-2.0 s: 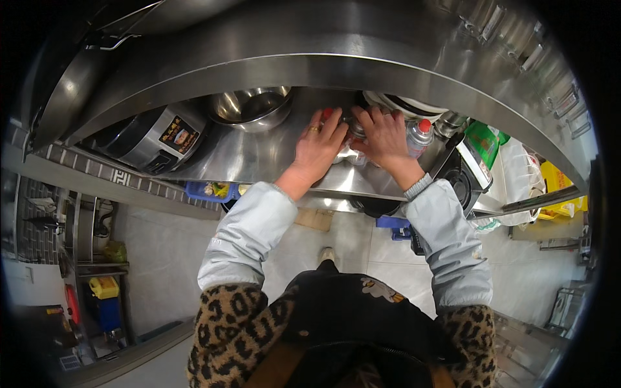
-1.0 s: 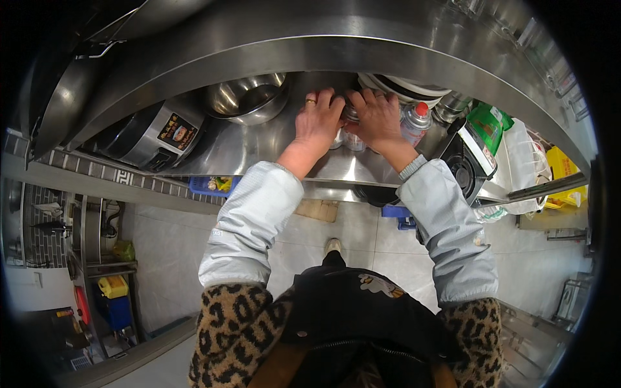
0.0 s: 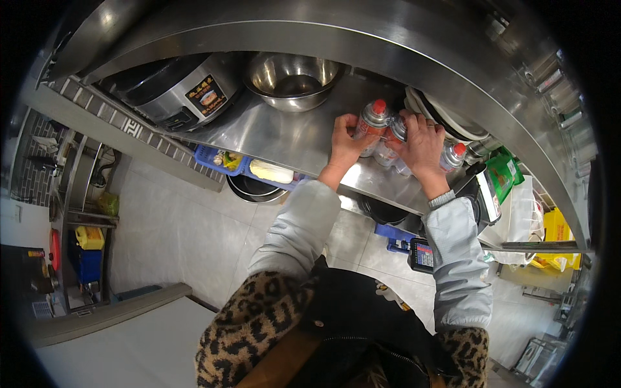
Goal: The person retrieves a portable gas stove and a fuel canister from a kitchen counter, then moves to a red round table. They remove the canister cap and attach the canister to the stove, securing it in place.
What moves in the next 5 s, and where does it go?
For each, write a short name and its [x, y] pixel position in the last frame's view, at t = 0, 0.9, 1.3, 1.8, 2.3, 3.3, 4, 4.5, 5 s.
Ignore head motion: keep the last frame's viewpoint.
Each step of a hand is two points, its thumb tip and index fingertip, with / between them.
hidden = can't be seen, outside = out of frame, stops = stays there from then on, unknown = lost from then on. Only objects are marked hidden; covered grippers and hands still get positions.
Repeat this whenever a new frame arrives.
small red canister cap: [379, 106] [372, 104] [374, 104] [368, 100] [372, 102] [376, 104] [375, 103] [377, 107] [376, 109]
left hand: [377, 136]/[356, 120] [376, 132]/[380, 124] [378, 135]/[384, 128] [363, 143]/[372, 137] [378, 137]/[382, 120] [376, 125]/[365, 113] [363, 108]/[362, 103] [371, 115]/[370, 94] [360, 112]/[367, 105]

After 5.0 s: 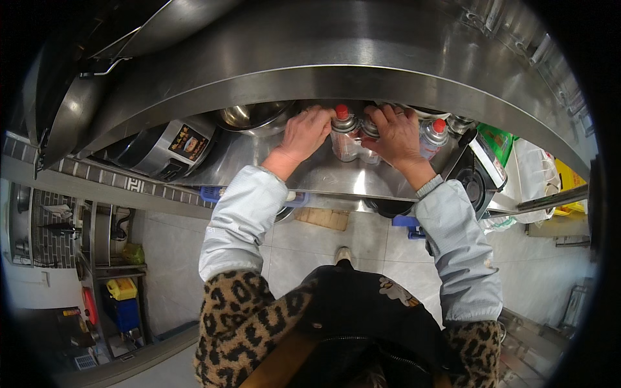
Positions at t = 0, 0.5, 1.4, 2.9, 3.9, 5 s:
orange and white gas canister: [344, 135] [347, 145] [346, 144] hidden [330, 108] [330, 108]
plastic-wrapped pack of gas canisters: [401, 137] [404, 140] [405, 140] [405, 142] [435, 205] [528, 281]
left hand: [327, 119]/[331, 111] [331, 126]/[335, 116] [331, 113]/[335, 111] [330, 103]/[319, 93] [380, 190]/[379, 170] [531, 255]/[532, 265]
right hand: [369, 140]/[369, 110] [372, 149]/[371, 119] [371, 152]/[370, 122] [381, 149]/[380, 112] [461, 218]/[480, 185] [526, 308]/[522, 299]

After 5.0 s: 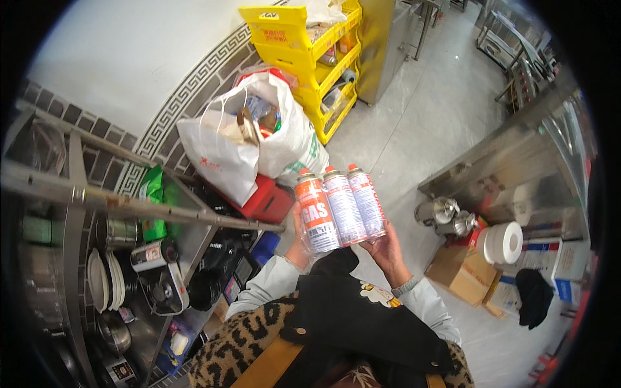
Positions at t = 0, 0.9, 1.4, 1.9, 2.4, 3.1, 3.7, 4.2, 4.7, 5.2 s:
orange and white gas canister: [120, 315] [120, 315] [120, 315] [120, 315] [120, 315] [120, 315] [123, 315] [126, 315] [194, 331] [459, 368]
plastic-wrapped pack of gas canisters: [341, 209] [345, 73] hidden hidden hidden hidden hidden hidden hidden hidden
portable gas stove: [160, 277] [160, 277] [160, 277] [160, 277] [160, 277] [160, 277] [160, 278] [171, 297] [329, 368] outside
small red canister cap: hidden hidden hidden hidden hidden [106, 309] hidden hidden [168, 344] [493, 366]
left hand: [292, 202]/[319, 194] [316, 74]/[330, 72] [302, 78]/[306, 78] [344, 92]/[344, 97] [296, 244]/[296, 240] [201, 331]/[200, 327] [127, 300]/[120, 298] [133, 319]/[131, 315] [199, 347]/[205, 322] [446, 378]/[462, 345]
right hand: [385, 221]/[371, 217] [363, 65]/[358, 74] [325, 72]/[320, 77] [346, 83]/[344, 82] [319, 210]/[317, 211] [188, 267]/[198, 272] [190, 276]/[195, 278] [199, 296]/[202, 292] [348, 367]/[347, 352] outside

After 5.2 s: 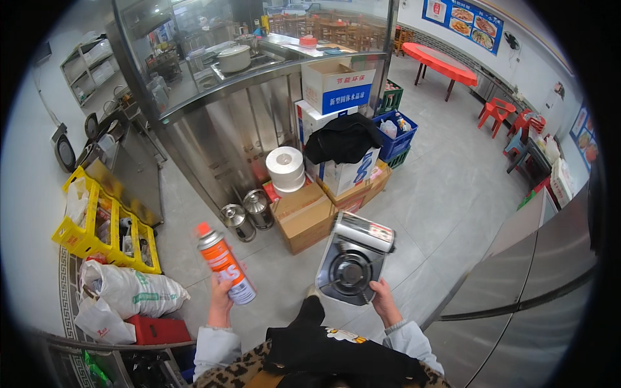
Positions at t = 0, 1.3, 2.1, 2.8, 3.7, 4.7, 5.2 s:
orange and white gas canister: [225, 265] [433, 112] [449, 89] [445, 71] [446, 60] stops
portable gas stove: [354, 259] [475, 152] [474, 122] [467, 93] [463, 75] [457, 75] [457, 73]
small red canister cap: [204, 230] [434, 97] [450, 80] [444, 63] [447, 56] stops
left hand: [230, 281]/[230, 254] [437, 120]/[429, 112] [452, 94]/[446, 91] [447, 74]/[443, 72] [449, 63]/[445, 61] stops
right hand: [371, 281]/[366, 272] [483, 166]/[480, 166] [481, 128]/[478, 129] [473, 96]/[471, 97] [467, 77]/[467, 78] [463, 76]/[464, 79] [463, 73]/[464, 73]

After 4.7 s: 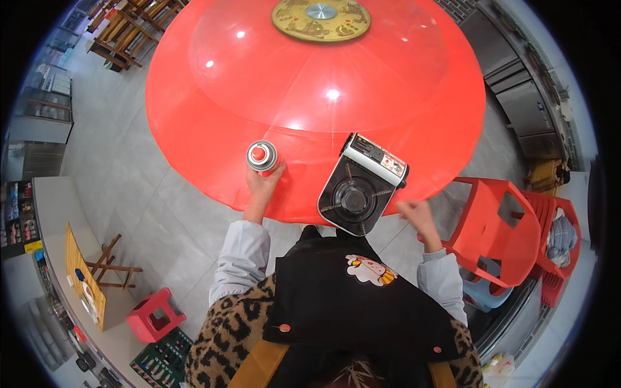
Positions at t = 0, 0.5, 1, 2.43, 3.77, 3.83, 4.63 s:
orange and white gas canister: [263, 159] [264, 160] [264, 160] [264, 160] [264, 160] [264, 160] [278, 154]
portable gas stove: [362, 186] [361, 186] [362, 187] [363, 195] [325, 84] stops
small red canister cap: [258, 153] [256, 157] [256, 157] [256, 157] [256, 157] [256, 157] [280, 136]
left hand: [281, 164]/[268, 155] [284, 185]/[270, 180] [354, 150]/[350, 143] [337, 206]/[335, 185] [278, 190]/[252, 191] [277, 185]/[246, 187] [293, 157]/[270, 141]
right hand: [394, 206]/[398, 210] [402, 180]/[413, 172] [405, 166]/[408, 162] [398, 205]/[397, 197] [302, 116]/[302, 113] [286, 131]/[286, 125] [279, 138]/[276, 129]

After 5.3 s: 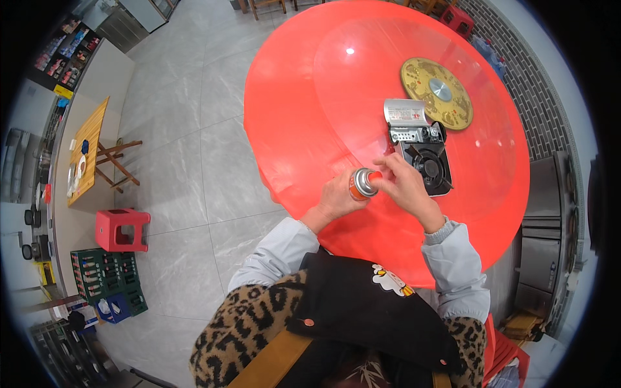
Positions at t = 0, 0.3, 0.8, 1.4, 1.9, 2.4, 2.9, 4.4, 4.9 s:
orange and white gas canister: [358, 185] [357, 187] [357, 185] [358, 190] [361, 189] [359, 188] [348, 204] [368, 149] [385, 128]
left hand: [369, 197]/[362, 172] [365, 198]/[358, 171] [366, 197]/[360, 173] [365, 200]/[362, 175] [367, 200]/[364, 177] [365, 198]/[361, 176] [355, 219]/[356, 191] [374, 164]/[364, 138] [392, 141]/[384, 116]
right hand: [376, 184]/[379, 171] [374, 184]/[375, 174] [373, 186]/[376, 178] [378, 190]/[384, 184] [380, 179]/[388, 176] [370, 179]/[384, 184] [395, 166]/[399, 171] [392, 229]/[396, 218] [449, 155]/[451, 149]

